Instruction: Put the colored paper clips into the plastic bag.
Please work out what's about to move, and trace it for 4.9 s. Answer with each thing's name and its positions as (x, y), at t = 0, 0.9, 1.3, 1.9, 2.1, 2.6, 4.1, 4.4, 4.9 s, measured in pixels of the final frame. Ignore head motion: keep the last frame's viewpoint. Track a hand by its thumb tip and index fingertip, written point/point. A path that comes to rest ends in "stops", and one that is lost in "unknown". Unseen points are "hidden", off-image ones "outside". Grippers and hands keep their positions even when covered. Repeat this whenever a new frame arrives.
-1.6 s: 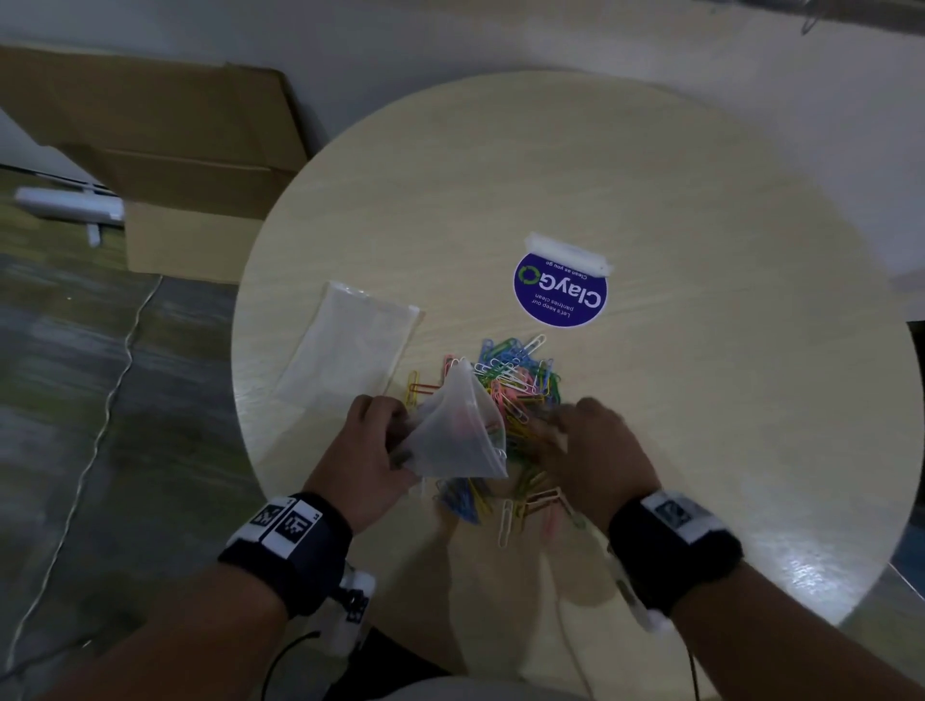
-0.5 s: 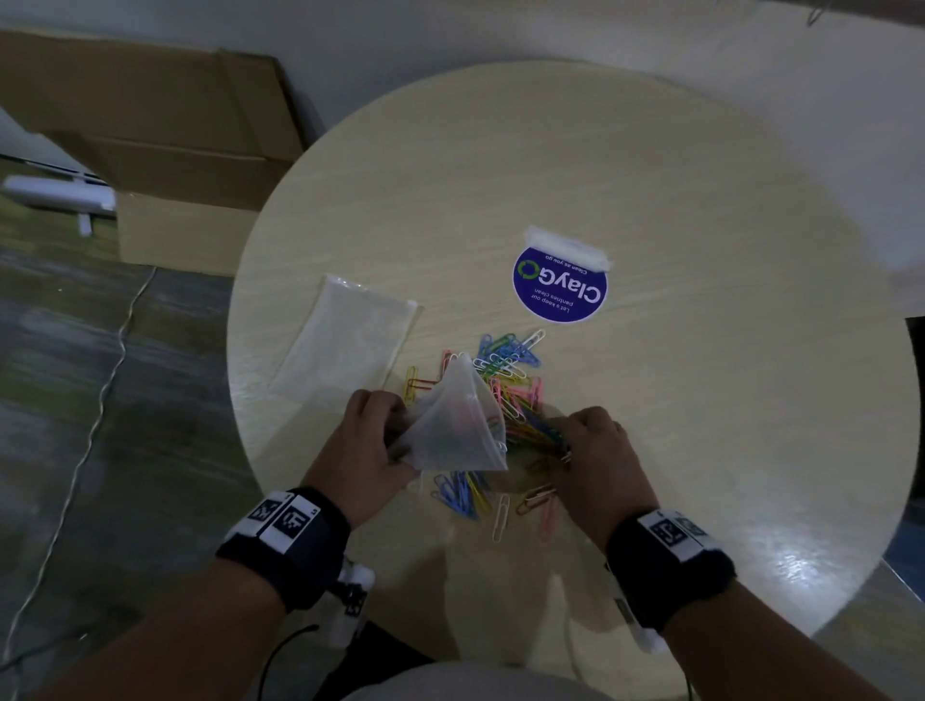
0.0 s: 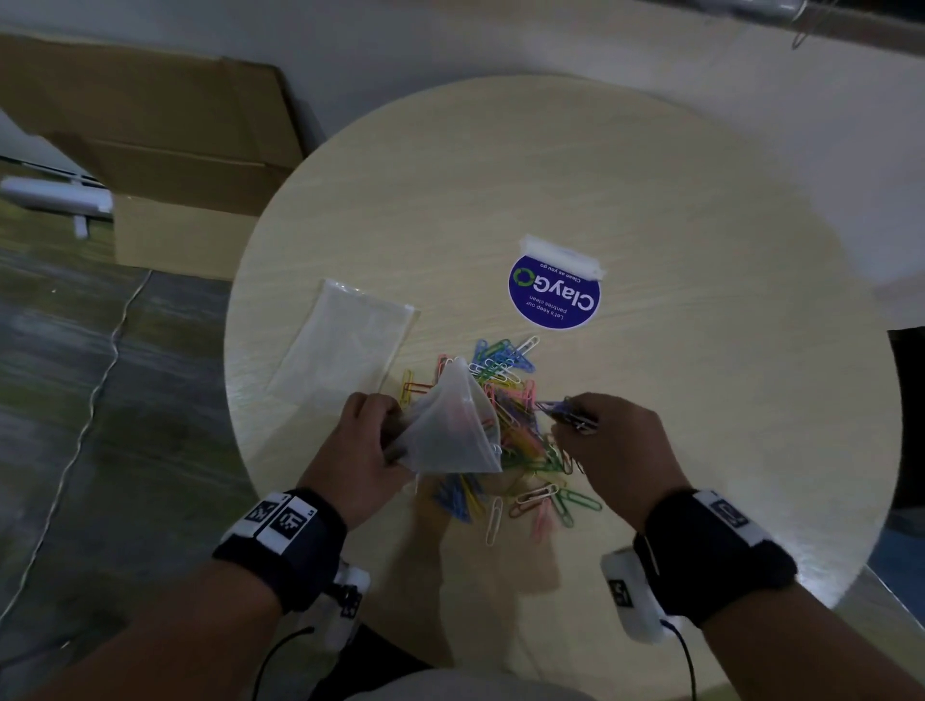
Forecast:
translucent plastic zip bag: (449, 426) (446, 427) (445, 429) (420, 421) (422, 422) (423, 422) (431, 425) stops
colored paper clips: (520, 426) (499, 432) (493, 435) (495, 423) stops
left hand: (414, 466)/(399, 418) (415, 458)/(398, 417) (408, 464)/(399, 418) (400, 465)/(383, 421) stops
right hand: (559, 427)/(560, 424) (515, 395)/(490, 376) (485, 419)/(467, 411) (537, 467)/(535, 456) (543, 422)/(561, 383) (531, 458)/(541, 437) (535, 474)/(529, 448) (528, 475)/(568, 435) (537, 463)/(544, 455)

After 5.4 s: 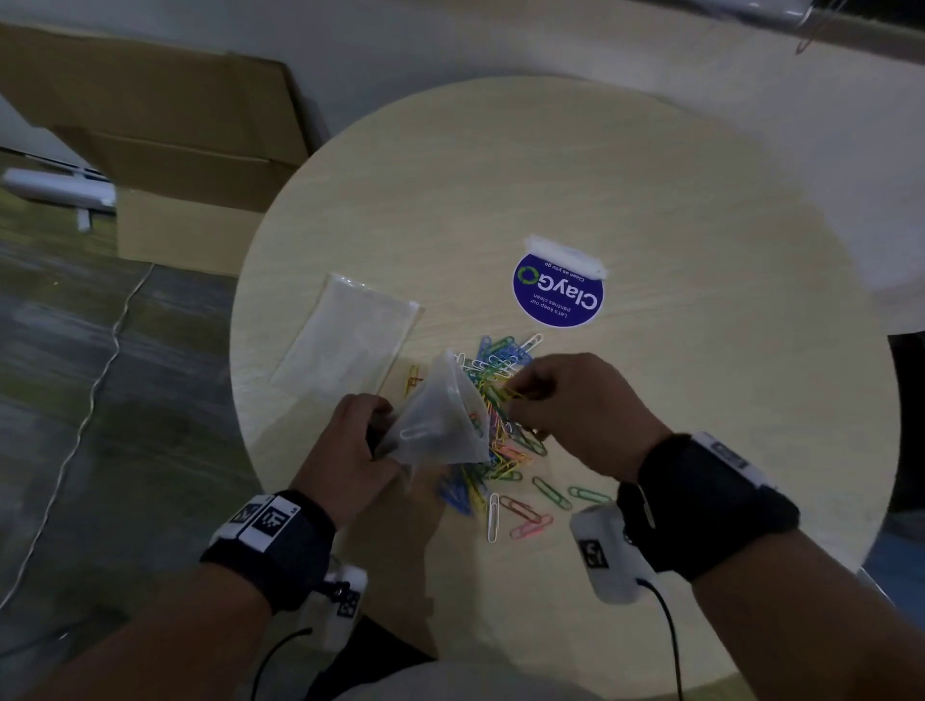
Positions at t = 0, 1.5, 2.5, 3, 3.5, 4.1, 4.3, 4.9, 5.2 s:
colored paper clips: (506, 416) (506, 428) (494, 446) (498, 431) (498, 431) (503, 426) (502, 425) (509, 418) (490, 426)
right hand: (506, 408)/(510, 406) (533, 409)/(539, 402) (487, 397)/(476, 401) (568, 399)/(580, 385) (538, 434)/(539, 431) (534, 442)/(537, 402) (541, 438)/(548, 437) (530, 403)/(531, 401) (476, 409)/(496, 414)

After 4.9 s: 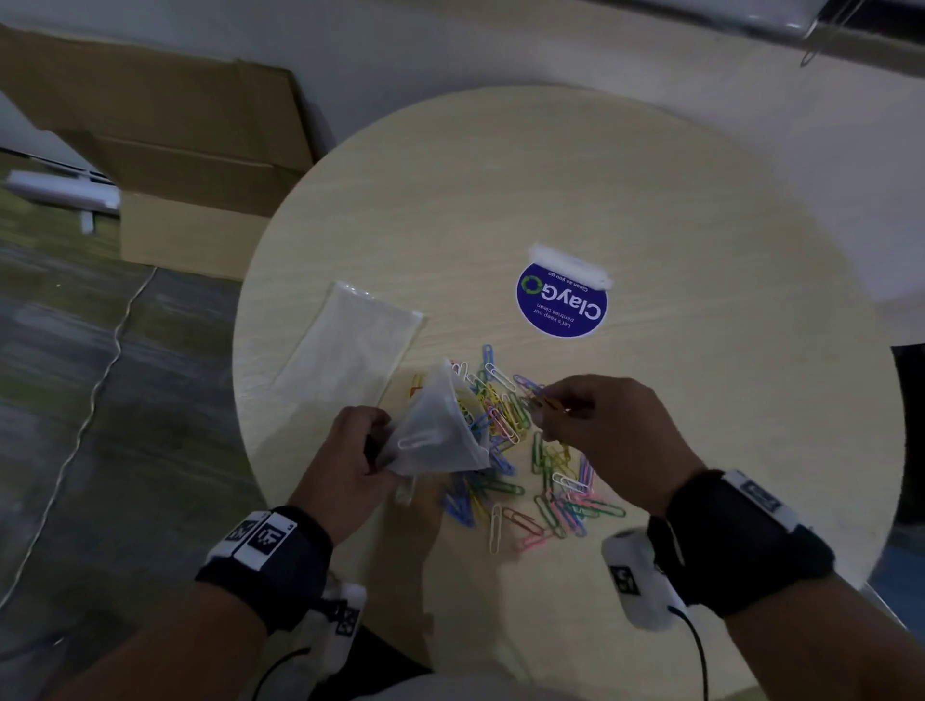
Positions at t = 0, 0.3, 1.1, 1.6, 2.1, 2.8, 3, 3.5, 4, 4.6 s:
translucent plastic zip bag: (435, 431) (436, 432) (431, 427) (443, 424) (457, 414) (443, 435) (435, 435) (418, 435) (412, 442) (405, 446)
colored paper clips: (515, 434) (496, 442) (479, 485) stops
left hand: (405, 467)/(388, 423) (402, 465)/(390, 422) (411, 458)/(391, 422) (444, 400)/(405, 425) (439, 406)/(418, 434) (416, 432)/(386, 449) (413, 415)/(396, 425) (407, 471)/(395, 398) (418, 482)/(385, 419) (410, 486)/(375, 420)
right hand: (535, 416)/(535, 414) (480, 421)/(500, 426) (470, 404)/(471, 403) (465, 399)/(469, 409) (482, 404)/(497, 395) (483, 420)/(484, 424) (469, 415)/(477, 419) (536, 433)/(538, 433) (549, 486)/(551, 492) (576, 464)/(576, 439)

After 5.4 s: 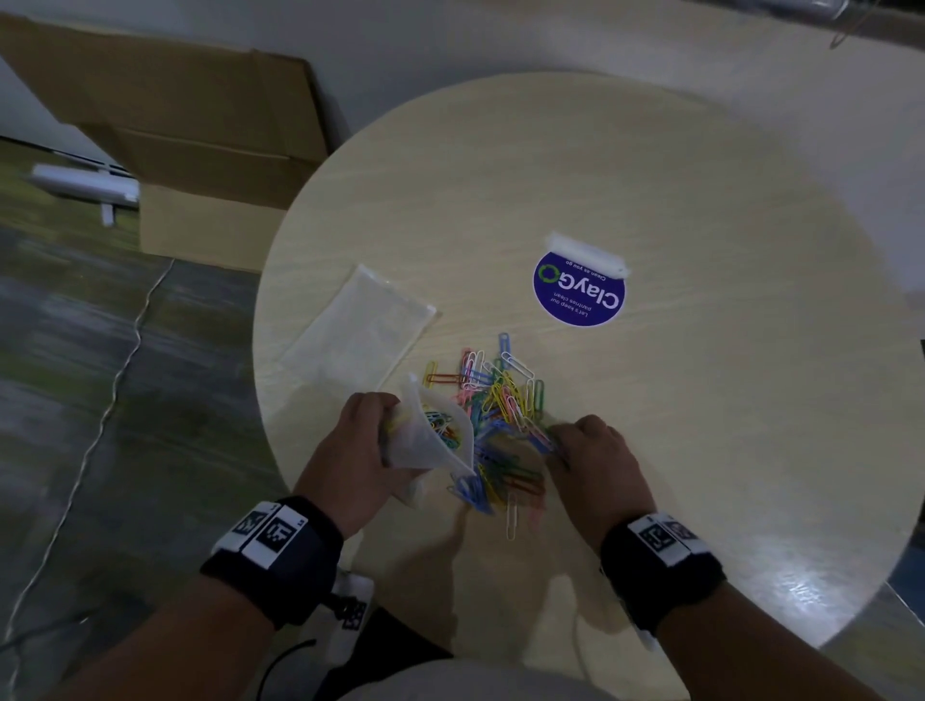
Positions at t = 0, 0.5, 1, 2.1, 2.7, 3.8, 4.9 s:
translucent plastic zip bag: (428, 431) (449, 422) (451, 421) (399, 430) (415, 428) (436, 434) (451, 420)
colored paper clips: (502, 419) (511, 412) (498, 442) (496, 400) (495, 393) (502, 396) (503, 391)
left hand: (431, 469)/(397, 406) (443, 461)/(416, 399) (443, 459)/(420, 402) (403, 469)/(372, 407) (414, 468)/(385, 405) (436, 473)/(405, 411) (444, 462)/(419, 403)
right hand: (553, 457)/(553, 447) (541, 421)/(539, 421) (505, 401)/(497, 386) (474, 481)/(481, 484) (501, 455)/(537, 425) (537, 453)/(538, 452) (552, 453)/(576, 445)

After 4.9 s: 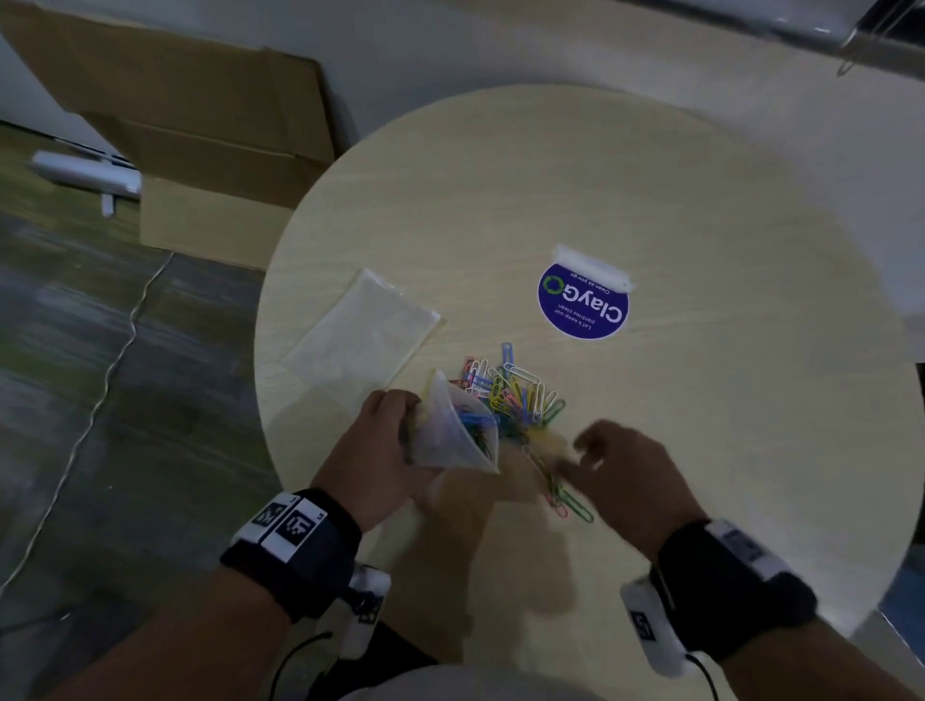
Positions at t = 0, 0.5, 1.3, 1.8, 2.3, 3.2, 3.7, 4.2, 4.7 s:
translucent plastic zip bag: (452, 429) (447, 430) (431, 431) (422, 434) (425, 434) (459, 419) (450, 425) (443, 430) (437, 432)
left hand: (444, 472)/(421, 411) (440, 471)/(414, 410) (424, 467)/(402, 406) (419, 468)/(393, 408) (420, 473)/(395, 410) (452, 459)/(431, 404) (440, 469)/(421, 411) (436, 471)/(415, 414) (430, 474)/(406, 412)
right hand: (553, 466)/(577, 459) (543, 485)/(548, 481) (528, 373)/(543, 362) (541, 422)/(566, 406) (532, 448)/(528, 441) (516, 386)/(504, 388) (560, 482)/(582, 467) (589, 462)/(580, 445) (541, 491)/(542, 487)

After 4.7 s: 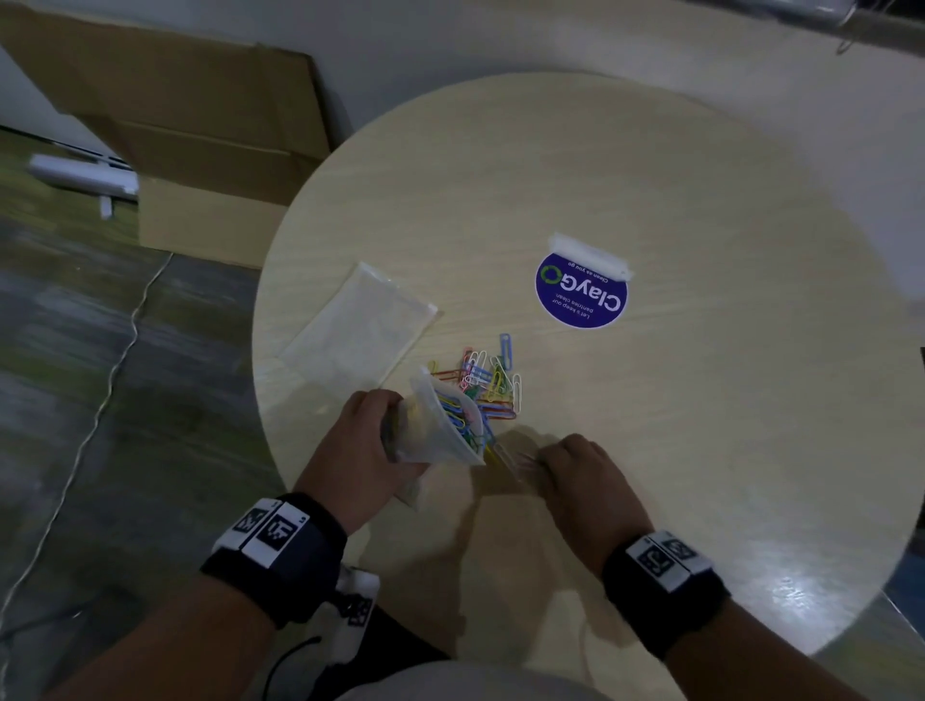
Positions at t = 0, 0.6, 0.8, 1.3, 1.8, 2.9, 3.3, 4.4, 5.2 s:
translucent plastic zip bag: (437, 423) (444, 412) (444, 411) (444, 408) (464, 400) (473, 396) (470, 397) (463, 392) (459, 395)
left hand: (430, 466)/(405, 404) (437, 453)/(412, 391) (439, 449)/(414, 389) (436, 446)/(416, 389) (456, 441)/(435, 383) (468, 434)/(446, 376) (464, 435)/(440, 379) (454, 433)/(431, 372) (456, 440)/(441, 381)
right hand: (542, 481)/(543, 477) (514, 402)/(511, 379) (495, 373)/(488, 361) (494, 380)/(503, 365) (527, 421)/(524, 418) (607, 406)/(599, 382) (527, 446)/(552, 451) (501, 390)/(502, 372) (503, 371)/(507, 385)

